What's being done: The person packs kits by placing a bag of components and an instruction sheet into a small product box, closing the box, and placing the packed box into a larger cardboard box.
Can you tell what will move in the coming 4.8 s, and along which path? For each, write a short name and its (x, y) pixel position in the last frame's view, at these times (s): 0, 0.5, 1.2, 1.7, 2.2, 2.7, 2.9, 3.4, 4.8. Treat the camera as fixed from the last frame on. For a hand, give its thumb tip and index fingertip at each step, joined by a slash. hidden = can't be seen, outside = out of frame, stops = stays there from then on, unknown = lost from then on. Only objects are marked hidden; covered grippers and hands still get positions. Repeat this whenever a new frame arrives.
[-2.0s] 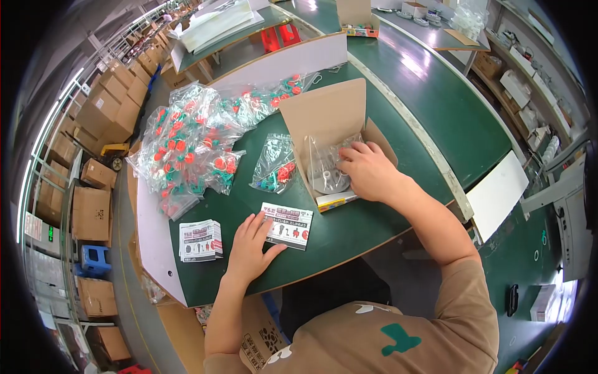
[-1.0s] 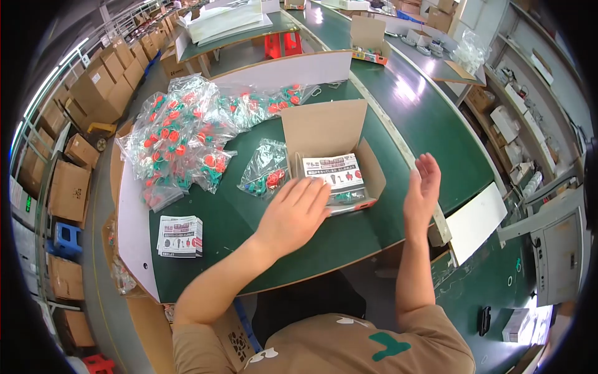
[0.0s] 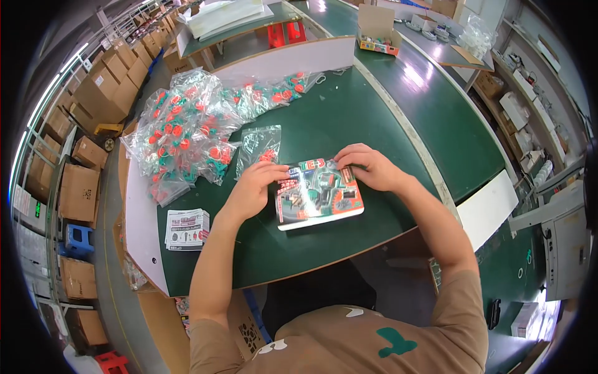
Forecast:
colorful product box: (319, 194) (312, 196) (312, 201) (312, 201) (309, 208) (280, 262) (254, 250) (187, 317) outside
left hand: (278, 185)/(284, 170) (302, 224)/(300, 193) (304, 232)/(309, 208) (296, 236)/(304, 221) (302, 240)/(304, 220) (262, 298)/(257, 276) (238, 289)/(215, 269) (203, 331)/(181, 324) outside/(231, 369)
right hand: (352, 172)/(340, 157) (334, 217)/(323, 195) (340, 227)/(326, 211) (336, 240)/(321, 224) (337, 238)/(323, 225) (300, 232)/(286, 212) (271, 238)/(271, 205) (212, 323)/(188, 289) (236, 287)/(217, 278)

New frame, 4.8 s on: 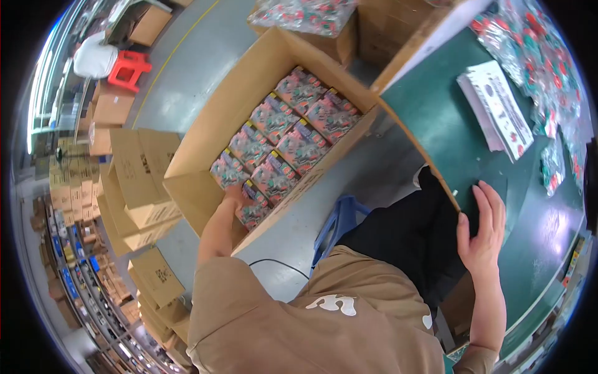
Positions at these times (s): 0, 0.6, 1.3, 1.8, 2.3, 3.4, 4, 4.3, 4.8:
colorful product box: hidden hidden hidden (568, 285) (567, 286) (554, 257) (554, 257) (554, 257) (548, 243)
clear bag of components: (552, 166) (552, 166) (541, 212) (547, 223) (521, 218) (570, 284) hidden hidden hidden
printed instruction sheet: hidden hidden (504, 111) (504, 111) (504, 111) (504, 111) (563, 164) (572, 269) (555, 243)
left hand: (251, 207)/(243, 182) (527, 223)/(546, 211) (512, 254)/(533, 238) (535, 234)/(547, 217) (527, 199)/(529, 188) (563, 216)/(578, 196) (548, 176)/(566, 176) (561, 280)/(571, 282) (547, 234)/(554, 228)
right hand: (466, 217)/(475, 190) (499, 247)/(511, 229) (566, 276)/(574, 277) (555, 281)/(555, 279) (541, 281)/(549, 280) (553, 264)/(564, 260) (542, 310)/(550, 311) (534, 299)/(539, 294) (551, 260)/(557, 254)

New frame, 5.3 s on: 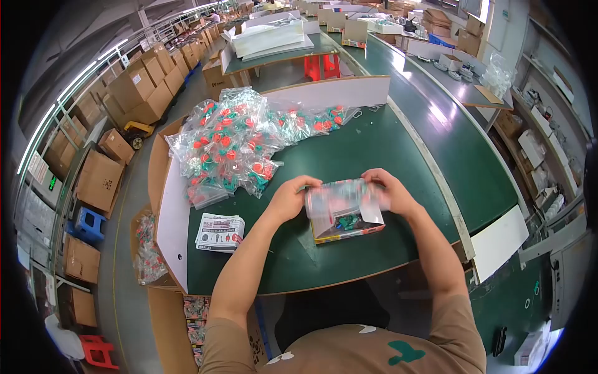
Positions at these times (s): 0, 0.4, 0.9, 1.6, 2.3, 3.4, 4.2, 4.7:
colorful product box: (345, 210) (342, 218) (339, 222) (340, 221) (339, 229) (289, 257) (179, 339) (194, 306)
left hand: (310, 195)/(317, 182) (325, 223)/(324, 205) (333, 255)/(336, 223) (322, 249)/(335, 238) (317, 254)/(327, 236) (265, 275)/(240, 258) (174, 350)/(176, 346) (185, 312)/(183, 316)
right hand: (371, 193)/(368, 179) (364, 221)/(358, 207) (360, 246)/(349, 226) (358, 251)/(349, 234) (368, 246)/(356, 225) (313, 245)/(305, 232) (236, 299)/(223, 284) (237, 297)/(226, 281)

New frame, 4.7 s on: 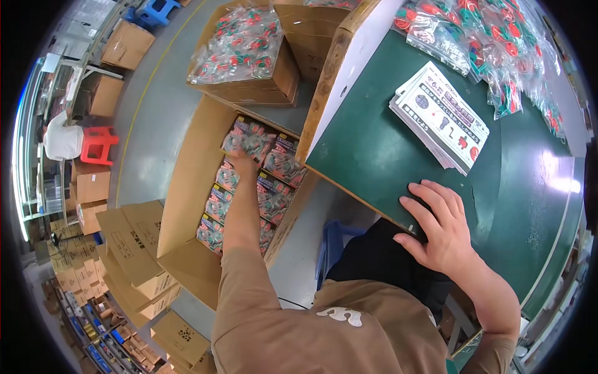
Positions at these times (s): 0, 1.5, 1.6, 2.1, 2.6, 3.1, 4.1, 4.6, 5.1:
printed instruction sheet: (441, 114) (441, 114) (441, 114) (441, 114) (441, 114) (441, 114) (441, 114) (441, 114) (456, 131)
left hand: (233, 143)/(225, 146) (306, 156)/(283, 137) (311, 159)/(288, 141) (294, 200)/(284, 175) (269, 180)/(271, 165) (468, 217)/(493, 176) (536, 198)/(541, 172) unknown
right hand: (400, 233)/(406, 199) (397, 232)/(400, 199) (398, 231)/(403, 199) (400, 231)/(405, 199) (448, 251)/(460, 228) (546, 212)/(543, 219) (531, 224)/(528, 229) (533, 222)/(529, 228) (529, 220)/(525, 224)

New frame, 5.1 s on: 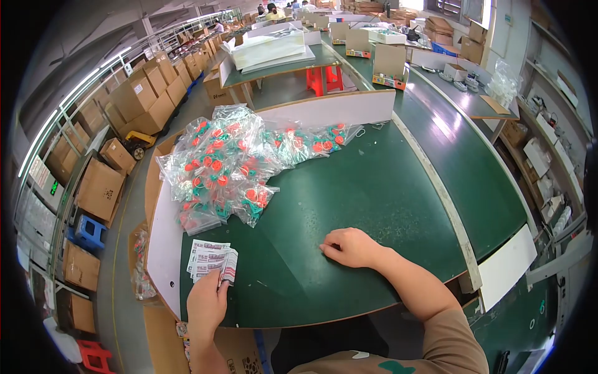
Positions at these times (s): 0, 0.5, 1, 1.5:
printed instruction sheet: (217, 266) (292, 233) (319, 240) (304, 225)
left hand: (229, 287)/(221, 275) (298, 252)/(298, 238) (286, 239)/(277, 219) (273, 233)/(271, 219)
right hand: (327, 248)/(335, 250) (327, 241)/(320, 247) (335, 230)/(326, 229) (333, 225)/(327, 219)

